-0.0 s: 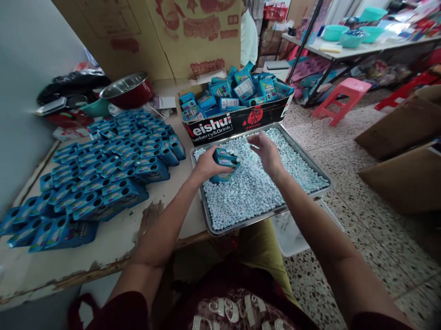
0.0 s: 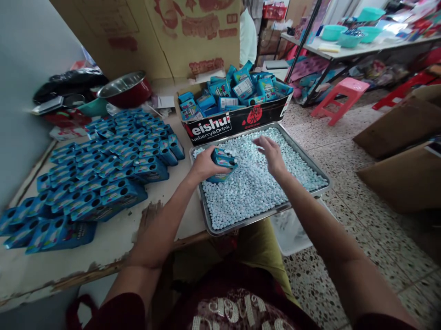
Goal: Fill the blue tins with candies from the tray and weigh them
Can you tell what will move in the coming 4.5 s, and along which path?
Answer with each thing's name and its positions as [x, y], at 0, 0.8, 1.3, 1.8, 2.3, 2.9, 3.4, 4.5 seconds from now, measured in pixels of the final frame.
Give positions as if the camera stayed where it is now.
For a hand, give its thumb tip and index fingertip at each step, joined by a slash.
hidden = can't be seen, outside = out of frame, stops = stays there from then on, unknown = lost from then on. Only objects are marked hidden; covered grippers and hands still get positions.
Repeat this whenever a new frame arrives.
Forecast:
pair of blue candy tins: [223, 164] [231, 163] [232, 161] [230, 161] [227, 161] [224, 171] [222, 171] [219, 174]
left hand: [229, 171]/[222, 154] [239, 175]/[232, 155] [240, 172]/[229, 155] [241, 171]/[229, 155] [237, 173]/[225, 154] [231, 184]/[223, 164] [228, 181]/[220, 164] [223, 190]/[217, 163]
right hand: [265, 134]/[255, 144] [259, 137]/[254, 144] [261, 121]/[253, 129] [254, 122]/[246, 133] [258, 131]/[246, 138] [234, 156]/[238, 153] [237, 134]/[236, 144] [232, 182]/[229, 167]

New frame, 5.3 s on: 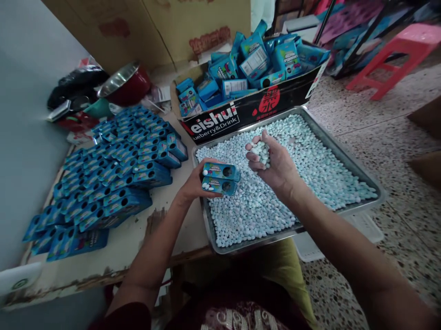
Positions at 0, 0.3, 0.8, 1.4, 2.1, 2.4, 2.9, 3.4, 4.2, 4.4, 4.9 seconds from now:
pair of blue candy tins: [220, 179] [224, 180] [223, 175] [225, 170] [222, 172] [206, 183] [152, 214] [98, 244] stops
blue candy tin: hidden hidden hidden hidden hidden hidden hidden hidden [178, 95] [166, 94] [176, 105]
left hand: [224, 198]/[219, 166] [232, 198]/[226, 166] [235, 187]/[223, 166] [235, 188]/[225, 155] [231, 185]/[213, 163] [214, 200]/[197, 172] unknown
right hand: [262, 124]/[255, 141] [249, 121]/[237, 141] [253, 128]/[248, 150] [295, 130]/[287, 138] [287, 135]/[287, 136] unknown

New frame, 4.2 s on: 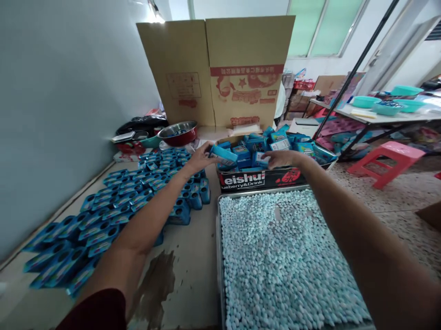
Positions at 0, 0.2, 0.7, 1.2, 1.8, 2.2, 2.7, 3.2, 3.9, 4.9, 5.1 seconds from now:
blue candy tin: [223, 154] [215, 152] [218, 159] [230, 195] [222, 234] [234, 259] [251, 264] [262, 270] [245, 225] [282, 224] [255, 218]
blue candy tin: hidden hidden [272, 156] [278, 219] [250, 290] [247, 277] [261, 279] [261, 287] [241, 234] [277, 235] [254, 229]
left hand: [222, 160]/[216, 150] [214, 152]/[209, 150] [207, 155]/[212, 159] [223, 186]/[230, 190] [219, 229]/[234, 236] [233, 251]/[249, 256] [249, 311]/[236, 244] [270, 316]/[252, 254] [252, 245]/[246, 222] [281, 257]/[274, 216] [257, 246]/[248, 216]
right hand: [267, 167]/[265, 163] [270, 169]/[268, 165] [268, 149]/[267, 148] [266, 202]/[275, 197] [265, 282]/[249, 299] [267, 302]/[243, 299] [262, 296]/[250, 252] [270, 272]/[258, 242] [284, 219]/[281, 216] [295, 213]/[289, 213] [299, 209]/[295, 206]

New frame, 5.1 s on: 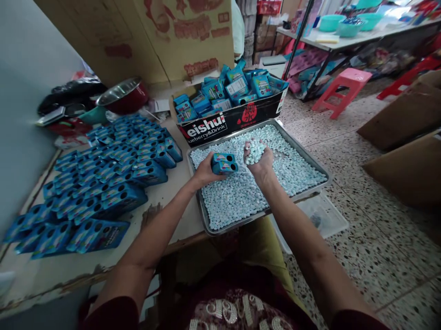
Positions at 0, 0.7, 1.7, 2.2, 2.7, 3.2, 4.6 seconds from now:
blue candy tin: [224, 159] [224, 160] [223, 160] [222, 159] [210, 153] [215, 159] [213, 163]
blue candy tin: [225, 168] [225, 169] [222, 171] [223, 168] [212, 164] [215, 167] [214, 171]
left hand: [228, 179]/[218, 160] [234, 180]/[220, 160] [231, 176]/[219, 162] [230, 173]/[218, 156] [221, 171]/[207, 152] [222, 175]/[211, 159] [218, 178]/[210, 161]
right hand: [258, 142]/[255, 140] [250, 147]/[246, 148] [248, 125]/[236, 137] [251, 124]/[230, 137] [231, 189]/[230, 168] [234, 139]/[235, 142] [227, 164]/[229, 159]

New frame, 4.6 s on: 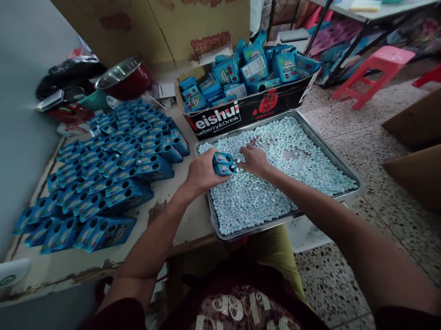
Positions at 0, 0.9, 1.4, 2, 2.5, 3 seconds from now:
blue candy tin: [224, 159] [232, 162] [225, 156] [214, 171] [228, 164] [229, 161]
blue candy tin: [224, 169] [230, 175] [226, 169] [215, 185] [229, 173] [230, 172]
left hand: [229, 177]/[220, 158] [242, 178]/[228, 161] [238, 179]/[222, 153] [225, 194]/[215, 165] [241, 182]/[225, 163] [241, 181]/[226, 160]
right hand: [238, 160]/[239, 154] [263, 121]/[240, 140] [249, 161]/[250, 152] [247, 149]/[249, 154] [247, 131]/[244, 149] [250, 122]/[242, 144]

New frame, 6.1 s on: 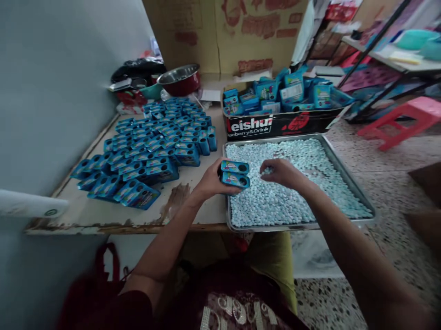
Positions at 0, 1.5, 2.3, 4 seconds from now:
blue candy tin: [235, 168] [216, 170] [187, 164] hidden
blue candy tin: [235, 181] [221, 182] [194, 168] hidden
left hand: [241, 193]/[232, 166] [231, 192]/[212, 170] [202, 170]/[178, 162] [263, 99]/[271, 88]
right hand: [261, 176]/[262, 175] [292, 167]/[290, 168] [288, 168]/[289, 168] [296, 106]/[306, 99]

